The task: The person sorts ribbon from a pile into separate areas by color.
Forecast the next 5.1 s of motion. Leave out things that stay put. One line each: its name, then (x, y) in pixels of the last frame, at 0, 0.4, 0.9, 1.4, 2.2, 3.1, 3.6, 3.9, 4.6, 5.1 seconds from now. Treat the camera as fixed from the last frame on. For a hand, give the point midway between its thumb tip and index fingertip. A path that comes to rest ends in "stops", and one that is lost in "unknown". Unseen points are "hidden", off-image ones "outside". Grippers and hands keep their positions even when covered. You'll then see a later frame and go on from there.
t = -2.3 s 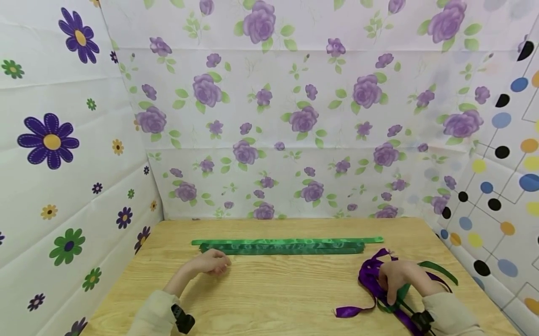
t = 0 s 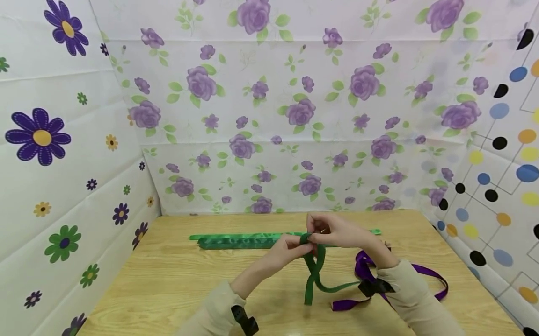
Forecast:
dark green satin ribbon: (315, 271) (290, 256) (288, 227) (275, 250) (271, 251) (278, 248) stops
left hand: (310, 247) (287, 249) (240, 239) (210, 254) (186, 251) (195, 251) (190, 248) (186, 245) (197, 238) (205, 241)
right hand: (307, 234) (315, 225) (328, 216) (339, 240) (346, 248) (362, 246) (365, 241) (369, 238) (371, 237) (373, 244)

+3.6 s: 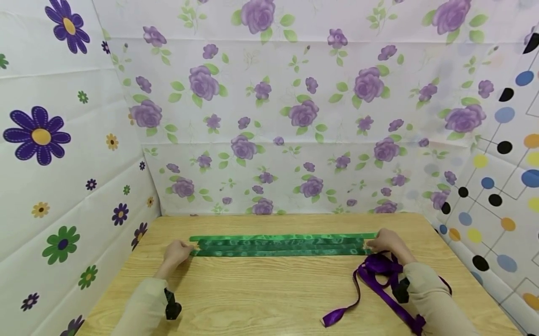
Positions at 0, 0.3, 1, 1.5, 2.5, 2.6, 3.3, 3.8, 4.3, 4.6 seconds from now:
purple satin ribbon: (369, 277) (369, 277) (369, 277) (369, 277) (357, 274) (356, 274) (328, 274) (299, 278) (281, 261) (290, 229)
left hand: (190, 249) (186, 246) (198, 239) (205, 242) (254, 249) (266, 249) (317, 239) (309, 238) (290, 242) (267, 237)
right hand: (367, 244) (371, 241) (373, 240) (375, 247) (359, 229) (354, 226) (319, 219) (304, 229) (325, 219) (342, 209)

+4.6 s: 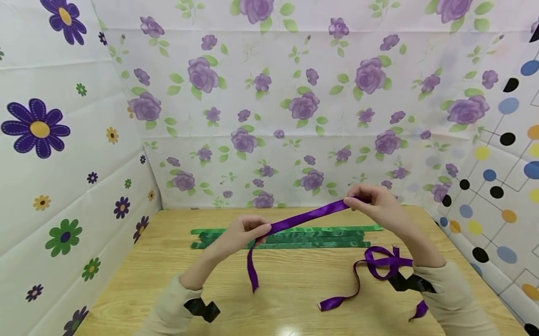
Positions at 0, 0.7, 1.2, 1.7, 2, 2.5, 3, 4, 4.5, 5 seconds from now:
purple satin ribbon: (291, 222) (284, 231) (278, 249) (280, 261) stops
purple satin ribbon: (376, 262) (376, 262) (376, 262) (376, 262) (376, 262) (376, 262) (376, 262) (376, 262) (374, 264) (371, 248)
left hand: (268, 230) (223, 242) (208, 251) (207, 258) (204, 261) (199, 262) (200, 256) (212, 244) (245, 251) (292, 252)
right hand: (342, 202) (345, 217) (339, 242) (350, 254) (353, 257) (349, 256) (357, 244) (362, 251) (363, 263) (352, 242)

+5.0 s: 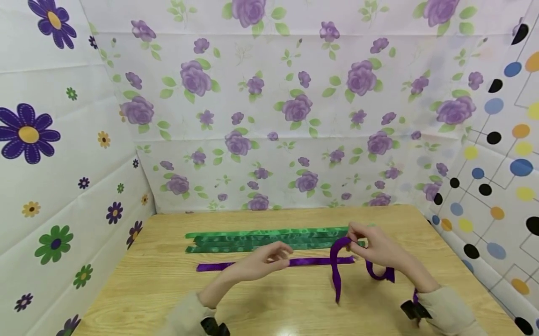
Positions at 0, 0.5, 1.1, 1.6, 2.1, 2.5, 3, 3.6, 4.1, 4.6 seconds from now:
purple satin ribbon: (362, 246) (336, 272) (309, 240) (287, 253) (276, 271) (273, 271) (274, 265) (275, 261) (279, 261) (280, 260)
left hand: (287, 253) (308, 249) (254, 237) (215, 254) (192, 277) (180, 278) (180, 274) (177, 272) (177, 270) (170, 267)
right hand: (346, 242) (313, 246) (320, 241) (334, 249) (345, 261) (354, 266) (369, 265) (376, 258) (377, 259) (383, 253)

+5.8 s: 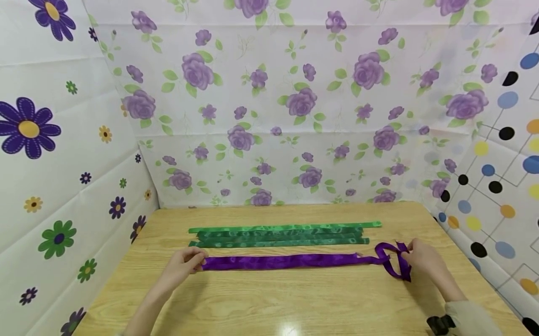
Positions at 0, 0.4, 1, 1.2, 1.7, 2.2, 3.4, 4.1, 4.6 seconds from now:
purple satin ribbon: (394, 273) (411, 262) (439, 241) (430, 231) (369, 257) (333, 266) (298, 250) (291, 270) (285, 275)
left hand: (206, 253) (221, 259) (245, 259) (262, 262) (320, 262) (331, 254) (256, 254) (229, 271) (219, 272)

